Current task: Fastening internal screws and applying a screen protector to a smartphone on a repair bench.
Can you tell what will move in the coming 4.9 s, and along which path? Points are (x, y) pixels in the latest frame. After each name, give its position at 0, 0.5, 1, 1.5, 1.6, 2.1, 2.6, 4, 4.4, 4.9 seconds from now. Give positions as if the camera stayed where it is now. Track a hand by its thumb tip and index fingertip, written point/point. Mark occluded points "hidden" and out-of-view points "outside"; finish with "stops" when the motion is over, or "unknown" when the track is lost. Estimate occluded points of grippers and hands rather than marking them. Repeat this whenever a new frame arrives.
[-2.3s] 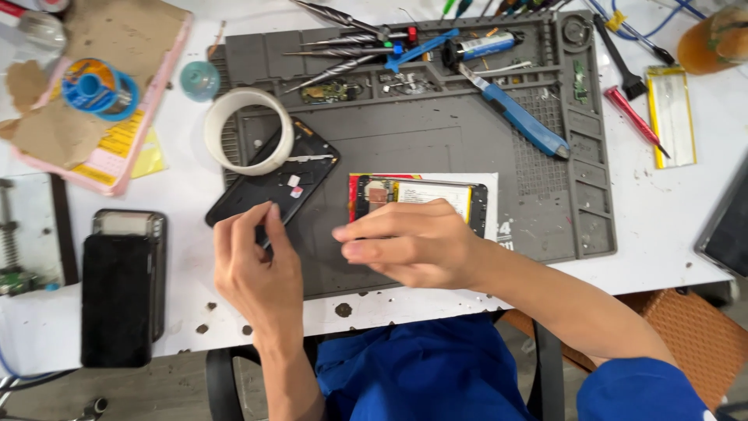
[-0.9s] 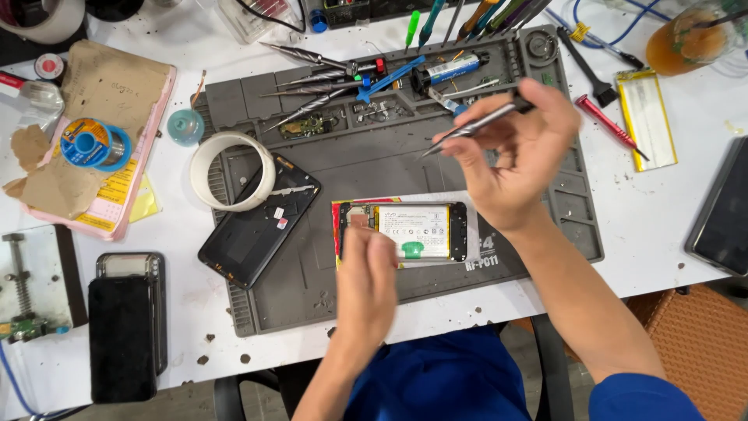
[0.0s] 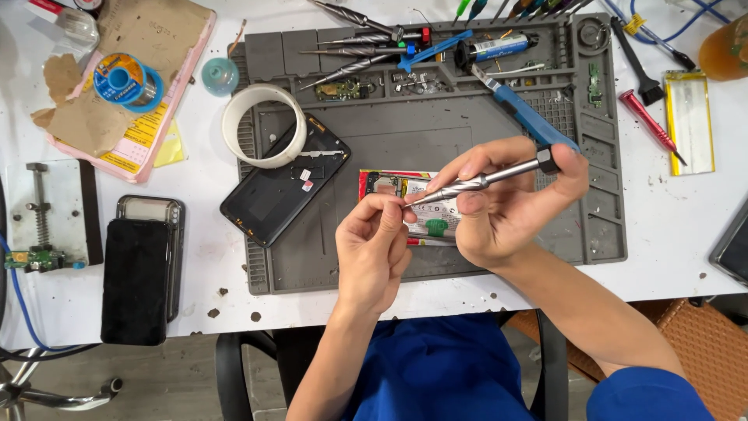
silver precision screwdriver with black cap: (482, 180) (471, 197) (473, 194) (454, 188) (445, 183) (414, 193) (389, 196) hidden hidden hidden
left hand: (392, 201)/(405, 214) (388, 201)/(401, 215) (391, 216)/(401, 215) (385, 212)/(385, 210) (384, 212)/(382, 206) (337, 211)/(344, 193) (340, 221)/(347, 206) (453, 270)/(459, 279) (450, 266)/(437, 265) (338, 240)/(338, 250)
right hand: (471, 192)/(552, 155) (454, 207)/(529, 184) (444, 208)/(535, 177) (425, 208)/(510, 162) (420, 212)/(500, 153) (390, 211)/(434, 157) (375, 215)/(392, 170) (380, 230)/(389, 227) (387, 227)/(386, 220) (378, 225)/(384, 217)

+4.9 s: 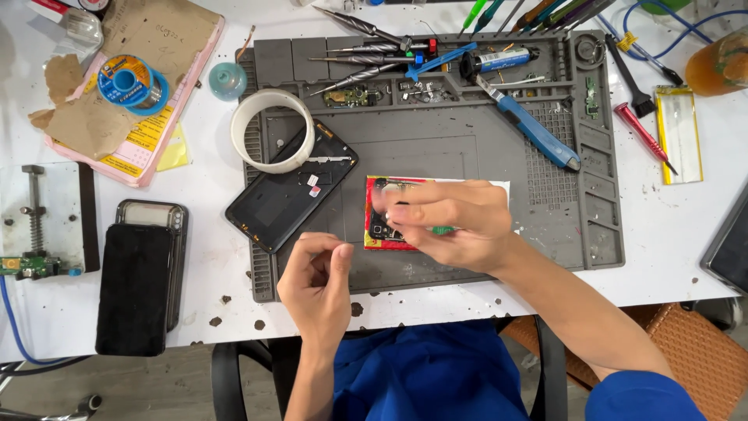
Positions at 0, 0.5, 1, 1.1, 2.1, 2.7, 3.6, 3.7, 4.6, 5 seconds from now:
silver precision screwdriver with black cap: hidden (387, 208) (431, 205) (445, 210) (409, 219) (376, 219) hidden hidden (392, 224) (415, 208)
left hand: (344, 243)/(343, 253) (340, 243)/(352, 247) (344, 245)/(360, 253) (354, 247)/(370, 256) (360, 233)/(371, 237) (348, 242)/(371, 226) (406, 245)/(418, 259) (425, 240)/(438, 258) (392, 279)/(391, 286) (320, 252)/(319, 268)
right hand: (387, 226)/(396, 218) (379, 229)/(392, 205) (390, 231)/(437, 173) (404, 240)/(491, 179) (404, 224)/(436, 199) (371, 225)/(372, 211) (385, 227)/(370, 239) (406, 228)/(384, 227) (392, 244)/(403, 229) (388, 240)/(391, 234)

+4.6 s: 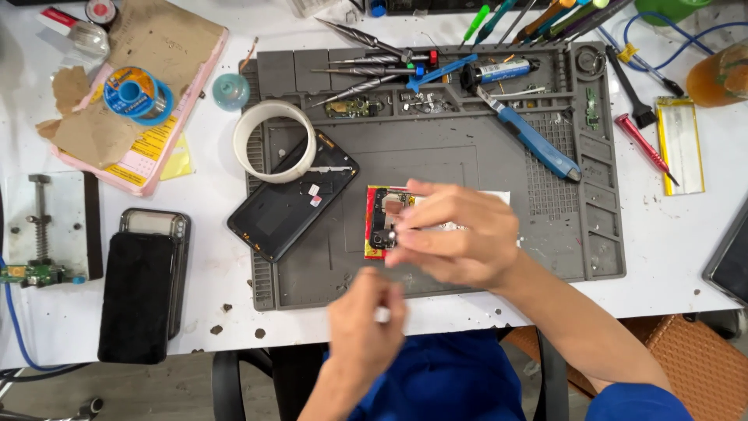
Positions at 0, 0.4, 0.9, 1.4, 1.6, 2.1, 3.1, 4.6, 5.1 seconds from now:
silver precision screwdriver with black cap: (392, 235) (415, 219) (444, 199) (450, 228) (455, 230) (442, 226) (407, 192) hidden hidden
left hand: (393, 288)/(391, 295) (321, 260)/(320, 276) (339, 260)/(352, 266) (371, 255)/(387, 260) (372, 254)/(387, 261) (373, 255)/(380, 262) (378, 252)/(352, 226) unknown
right hand: (392, 255)/(402, 241) (388, 251)/(390, 246) (415, 226)/(492, 166) (424, 236)/(502, 209) (428, 235)/(508, 210) (424, 237)/(488, 202) (394, 203)/(433, 157) (446, 245)/(415, 236) (414, 221)/(402, 217)

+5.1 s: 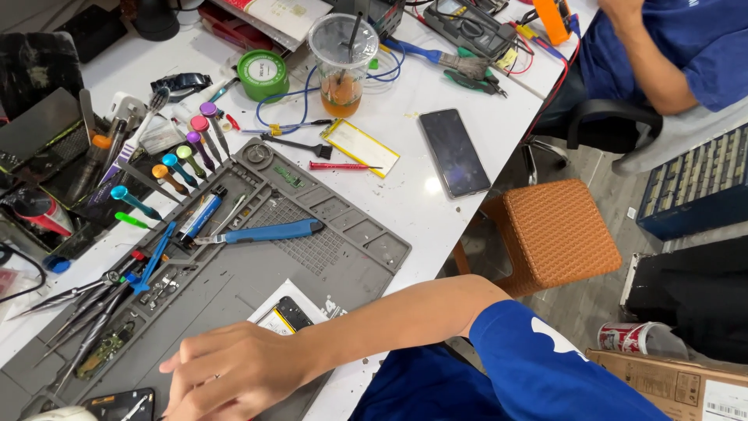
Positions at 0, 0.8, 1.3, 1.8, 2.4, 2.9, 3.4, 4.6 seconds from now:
silver precision screwdriver with black cap: hidden hidden outside (144, 371) (128, 386) (155, 363) (200, 278) (281, 366)
red and white bubble-wrap packet: (284, 294) (284, 294) (284, 294) (284, 294) (284, 294) (284, 294) (284, 294) (275, 391)
white tape roll: (58, 415) (58, 415) (58, 415) outside outside stops
right hand: (183, 415)/outside outside outside/(130, 417) (181, 339)/(177, 312) (172, 339)/(167, 337) (183, 329)/(173, 326) (214, 267)/(195, 263) (299, 360)/(253, 330)

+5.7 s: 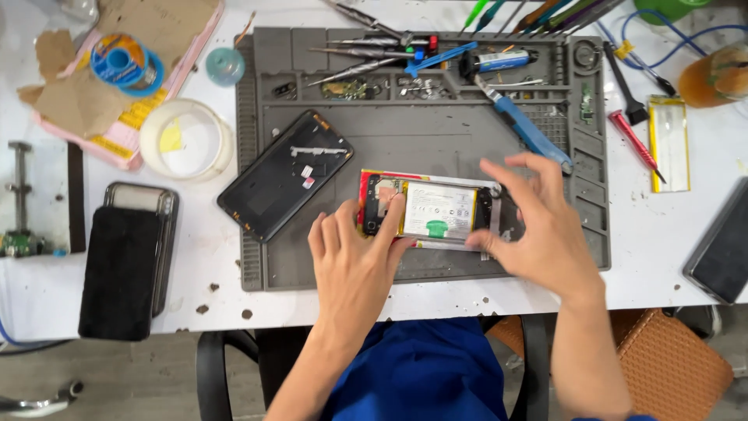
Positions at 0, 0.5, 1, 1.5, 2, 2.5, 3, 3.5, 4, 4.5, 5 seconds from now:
silver precision screwdriver with black cap: (496, 213) (432, 146) (467, 160) stops
opened smartphone with exposed battery: (428, 209) (423, 212) (433, 213) (455, 225) (556, 219) (465, 227) (481, 241) (469, 237) (464, 236) stops
red and white bubble-wrap packet: (428, 242) (424, 244) (418, 247) (410, 212) (329, 202) (408, 208) (401, 212) stops
left hand: (412, 233)/(395, 199) (405, 239)/(353, 219) (413, 250)/(365, 220) (441, 228)/(421, 177) (339, 202)/(315, 182) (417, 226)/(408, 198) (426, 228)/(423, 225) (452, 242)/(453, 236) (442, 238)/(442, 236) (436, 240)/(439, 236) (436, 241)/(439, 235)
right hand: (466, 237)/(483, 166) (421, 200)/(418, 155) (416, 228)/(416, 175) (442, 209)/(442, 183) (555, 194)/(528, 200) (480, 208)/(473, 182) (499, 203)/(471, 213) (467, 209)/(461, 211) (457, 209)/(452, 213) (454, 210)/(452, 213) (451, 210)/(450, 211)

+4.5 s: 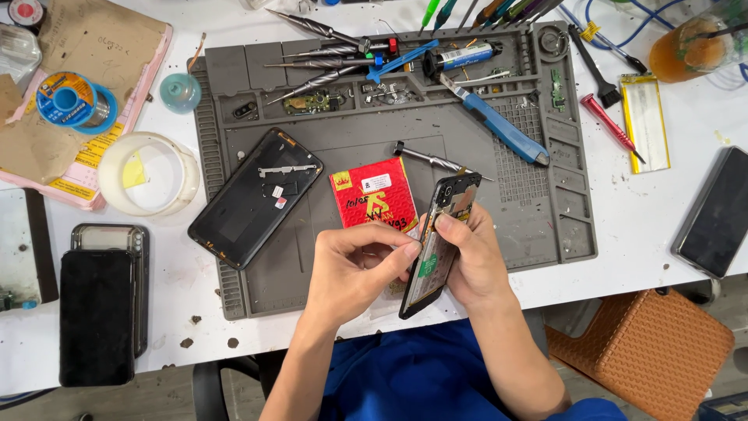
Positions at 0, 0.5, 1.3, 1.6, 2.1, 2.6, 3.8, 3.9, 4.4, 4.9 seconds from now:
right hand: (430, 217)/(429, 220) (426, 218)/(426, 219) (418, 222)/(415, 208) (419, 223)/(416, 208) (420, 224)/(419, 210) (418, 223)/(417, 210) (419, 224)/(418, 212) (420, 223)/(419, 211) (418, 222)/(419, 210) (422, 226)/(423, 215)

